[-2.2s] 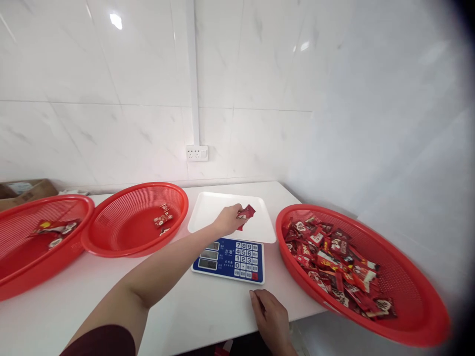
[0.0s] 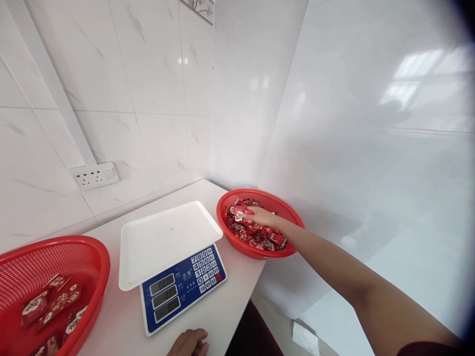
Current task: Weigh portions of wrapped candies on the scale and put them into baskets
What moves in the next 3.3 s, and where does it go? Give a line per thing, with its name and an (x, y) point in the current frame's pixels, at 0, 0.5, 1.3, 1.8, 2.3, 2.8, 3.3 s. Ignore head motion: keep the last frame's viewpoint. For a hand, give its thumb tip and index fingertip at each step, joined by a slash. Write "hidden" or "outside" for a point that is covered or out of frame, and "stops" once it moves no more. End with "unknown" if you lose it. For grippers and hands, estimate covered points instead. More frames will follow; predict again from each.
dark red square packet with white logo: (239, 214) (232, 207) (172, 235) stops
long red packet with gold lettering: hidden hidden (188, 219) (182, 226) (182, 243) stops
red packet with white lettering: hidden hidden (191, 214) (193, 216) (184, 225) stops
right hand: (243, 215)/(242, 213) (235, 203)/(238, 210) (188, 225)/(184, 217) (186, 222)/(182, 215) (192, 229)/(179, 223) (191, 230)/(184, 219) (186, 233)/(181, 229)

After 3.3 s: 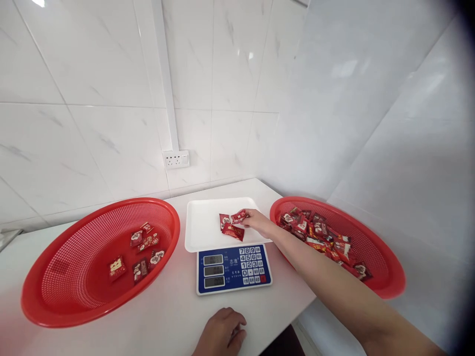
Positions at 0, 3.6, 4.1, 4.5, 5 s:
red packet with white lettering: (240, 217) (253, 223) stops
right hand: (239, 223)/(235, 217) (316, 235)/(311, 234) (304, 256)/(300, 256) unknown

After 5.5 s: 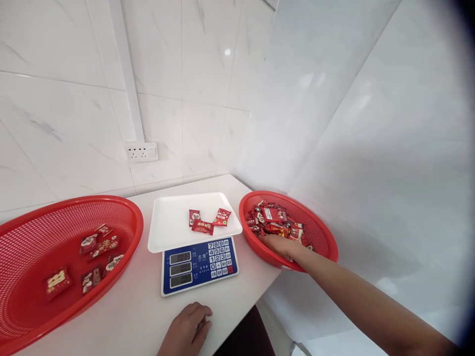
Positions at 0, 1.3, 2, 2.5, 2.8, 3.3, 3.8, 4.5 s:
red and white patterned candy: hidden (220, 192) (211, 269) (192, 301) (194, 305) (197, 311) (189, 302) (202, 313)
dark red packet with white picture: hidden (214, 199) (230, 285) (217, 329) (225, 328) (219, 327) (222, 289) (212, 226)
left hand: (206, 320)/(213, 319) (203, 324)/(211, 321) (200, 307)/(206, 286) (201, 303)/(199, 282) (203, 308)/(201, 292) (207, 314)/(205, 300) (194, 296)/(194, 293) (209, 311)/(207, 304)
right hand: (259, 239)/(257, 245) (212, 203)/(211, 204) (215, 298)/(211, 299) (219, 329)/(205, 320) (224, 318)/(211, 311) (214, 306)/(211, 313) (220, 291)/(214, 284) (211, 297)/(212, 309)

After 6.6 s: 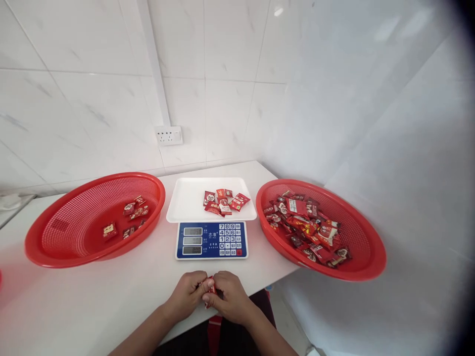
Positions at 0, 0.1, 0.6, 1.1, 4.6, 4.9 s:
left hand: (213, 279)/(201, 295) (213, 278)/(204, 295) (217, 275)/(215, 294) (217, 273)/(212, 292) (114, 188)/(116, 180) (217, 214)/(214, 193)

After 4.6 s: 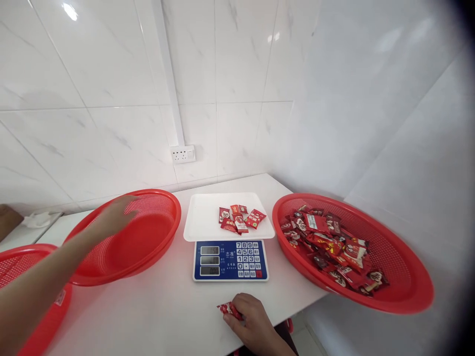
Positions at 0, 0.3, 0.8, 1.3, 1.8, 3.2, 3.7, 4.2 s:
dark red square packet with white logo: (224, 214) (226, 216) (208, 224) (166, 243) (116, 264) stops
long red packet with gold lettering: (229, 225) (229, 225) (209, 212) hidden hidden hidden hidden hidden
red packet with white lettering: (255, 219) (255, 219) (255, 219) (255, 219) (255, 219) (256, 215) (193, 202) (142, 242)
red and white patterned candy: (229, 310) (231, 310) (229, 309) (228, 310) (229, 309) (227, 310) (228, 310) (237, 296)
dark red packet with white picture: (240, 224) (240, 224) (240, 224) (240, 224) (238, 221) (155, 232) stops
left hand: (137, 208)/(138, 199) (234, 233)/(230, 209) (211, 218)/(210, 213) (170, 217)/(167, 203) (253, 232)/(244, 205) (261, 222)/(257, 209) (196, 209)/(191, 204) (189, 257)/(186, 241)
right hand: (226, 313)/(237, 323) (227, 313)/(239, 324) (227, 314)/(238, 325) (226, 314)/(236, 324) (227, 316)/(238, 324) (226, 318)/(236, 321) (227, 316)/(236, 324) (232, 298)/(235, 308)

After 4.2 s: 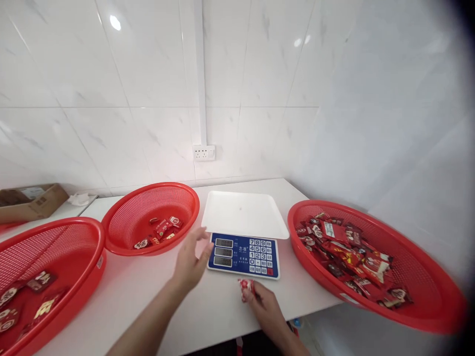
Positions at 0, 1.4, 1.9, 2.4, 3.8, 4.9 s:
red and white patterned candy: (246, 288) (246, 219) stops
green wrapped candy: hidden hidden hidden (255, 261) (231, 274) hidden
small dark red candy: hidden hidden (328, 242) (267, 261) (261, 221) (257, 214)
orange-red wrapped candy: hidden hidden hidden hidden (242, 284) (235, 216)
left hand: (209, 242)/(206, 228) (251, 300)/(254, 301) (249, 299)/(254, 300) (236, 269)/(245, 264) (240, 276)/(238, 273) (231, 259)/(240, 272)
right hand: (244, 285)/(245, 296) (313, 255)/(310, 251) (325, 251)/(316, 240) (258, 268)/(258, 251) (263, 227)/(269, 214) (224, 298)/(218, 274)

